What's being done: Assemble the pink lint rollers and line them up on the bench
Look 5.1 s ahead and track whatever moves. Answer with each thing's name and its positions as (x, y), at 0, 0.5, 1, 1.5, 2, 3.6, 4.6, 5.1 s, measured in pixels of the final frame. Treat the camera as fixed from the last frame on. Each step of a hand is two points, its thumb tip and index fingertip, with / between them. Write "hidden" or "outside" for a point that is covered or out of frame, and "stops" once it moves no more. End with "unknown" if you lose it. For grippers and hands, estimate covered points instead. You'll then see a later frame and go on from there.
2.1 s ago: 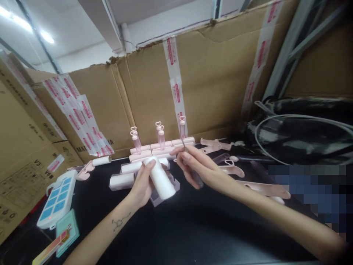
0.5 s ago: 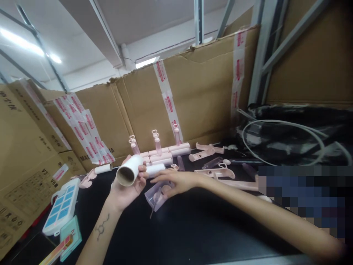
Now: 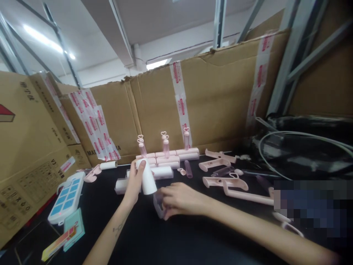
white lint roll: (147, 177) (173, 195) (105, 195) (123, 167) stops
clear purple roller cover: (159, 204) (175, 205) (107, 202) (124, 170) (122, 172) stops
thin metal pry tool: (164, 181) (165, 161) (166, 145) (186, 135) hidden hidden hidden hidden
white lint roll: hidden hidden hidden (184, 160) (163, 230) (132, 212) (154, 208) (167, 205)
clear purple roller cover: hidden hidden hidden hidden (154, 231) (126, 215) (153, 211) (168, 209)
pink roller frame: hidden hidden (165, 159) (184, 153) (165, 226) (142, 206) (158, 200) (168, 197)
translucent purple handle: hidden hidden (165, 148) (190, 142) (172, 192) (177, 224) (166, 196) (162, 185)
pink heart-loop cap: hidden hidden (165, 138) (194, 132) (175, 175) (187, 221) hidden hidden
left hand: (145, 161)/(143, 161) (176, 204)/(174, 184) (105, 204)/(107, 181) (125, 168)/(124, 158) (186, 202)/(189, 196) (170, 233)/(167, 222) unknown
right hand: (164, 218)/(164, 210) (183, 146)/(177, 156) (163, 148)/(166, 147) (188, 145)/(193, 143) (179, 192)/(180, 178) (208, 237)/(194, 232) unknown

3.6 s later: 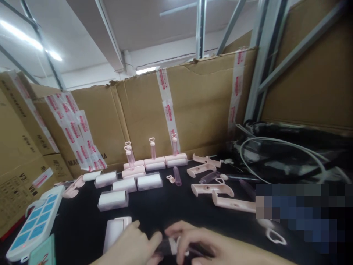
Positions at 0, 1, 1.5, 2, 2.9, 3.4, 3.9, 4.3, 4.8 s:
thin metal pry tool: hidden hidden hidden hidden hidden hidden hidden (169, 174) (173, 184)
white lint roll: (114, 234) (139, 227) (154, 223) (153, 225) (128, 249) (132, 243) (135, 238) (147, 187) (162, 186)
clear purple roller cover: (107, 239) (136, 231) (153, 226) (152, 229) (149, 208) stops
pink roller frame: (126, 225) (144, 217) (154, 212) (152, 213) (141, 244) (144, 240) (147, 238) (152, 183) (167, 179)
translucent purple handle: (164, 247) (153, 212) (148, 199) (153, 198) (173, 253) hidden hidden hidden hidden

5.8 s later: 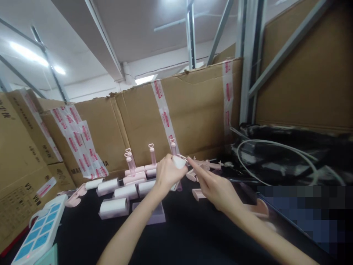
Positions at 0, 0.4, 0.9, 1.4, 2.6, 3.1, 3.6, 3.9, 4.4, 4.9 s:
thin metal pry tool: (184, 158) (207, 155) (152, 171) (137, 172) (147, 175) (146, 178) (148, 170) hidden hidden hidden
white lint roll: (176, 168) (181, 162) (143, 183) (137, 200) (136, 199) (134, 200) (129, 190) (133, 190) (118, 170) (153, 220)
clear purple roller cover: (154, 214) (154, 214) (154, 214) (154, 214) (154, 214) (154, 214) (154, 214) (154, 214) (154, 214) (157, 228)
pink roller frame: (181, 173) (194, 188) stops
left hand: (186, 164)/(177, 161) (197, 160)/(182, 155) (151, 185)/(144, 175) (150, 183)/(147, 180) (152, 190)/(149, 189) (151, 194)/(149, 191) (143, 184)/(139, 175) (142, 186)/(139, 175) (122, 159)/(119, 156) (164, 244)/(156, 206)
right hand: (201, 175)/(188, 159) (209, 162)/(207, 157) (148, 178)/(147, 175) (143, 178)/(149, 179) (149, 180)/(148, 177) (151, 185)/(149, 180) (150, 181)/(149, 179) (147, 153)/(141, 158) (139, 196)/(140, 201) (158, 155)/(162, 160)

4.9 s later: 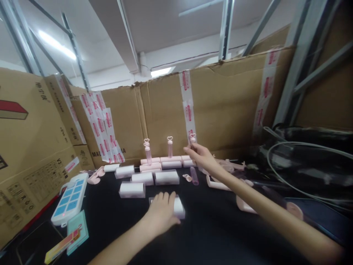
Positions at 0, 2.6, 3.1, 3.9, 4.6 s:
white lint roll: (174, 206) (113, 183) stops
clear purple roller cover: (176, 214) (114, 189) stops
white lint roll: hidden (181, 220) (186, 215) (168, 229) (188, 188)
clear purple roller cover: hidden (182, 226) (187, 221) (174, 193) (174, 193)
pink roller frame: (171, 159) (183, 211) (185, 204) (180, 228) (195, 179)
translucent purple handle: (170, 150) (172, 186) (182, 188) (213, 248) hidden
left hand: (183, 229)/(175, 194) (184, 198)/(177, 191) (176, 217)/(166, 192) (191, 219)/(179, 207) (201, 186)/(191, 178)
right hand: (184, 147)/(186, 152) (229, 171)/(222, 161) (189, 185)/(185, 170) (221, 198)/(207, 187) (226, 196)/(204, 176)

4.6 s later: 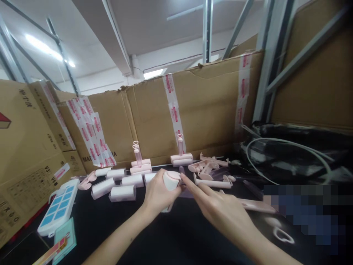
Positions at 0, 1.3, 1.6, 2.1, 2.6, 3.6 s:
thin metal pry tool: hidden (191, 154) (191, 160) (163, 152) (159, 155) (156, 148)
white lint roll: (170, 186) (180, 161) (169, 160) (158, 166) stops
pink roller frame: (176, 177) (190, 171) (181, 175) (190, 188) stops
left hand: (182, 184)/(173, 177) (190, 156)/(179, 153) (181, 160)/(168, 153) (162, 167)/(156, 162) (157, 173)/(154, 165) (163, 160)/(158, 155)
right hand: (203, 191)/(183, 174) (196, 158)/(193, 151) (194, 162)/(192, 155) (162, 156)/(163, 156) (160, 162)/(158, 161) (158, 149)/(152, 151)

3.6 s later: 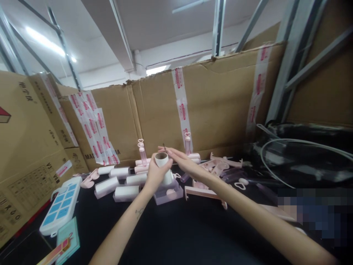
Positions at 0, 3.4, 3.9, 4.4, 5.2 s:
white lint roll: (164, 168) (167, 193) (167, 193) (176, 195) (172, 192)
clear purple roller cover: (169, 194) (169, 194) (169, 194) (179, 208) (172, 201)
pink lint roller with heart loop: (191, 159) (191, 159) (191, 159) (187, 175) (177, 219)

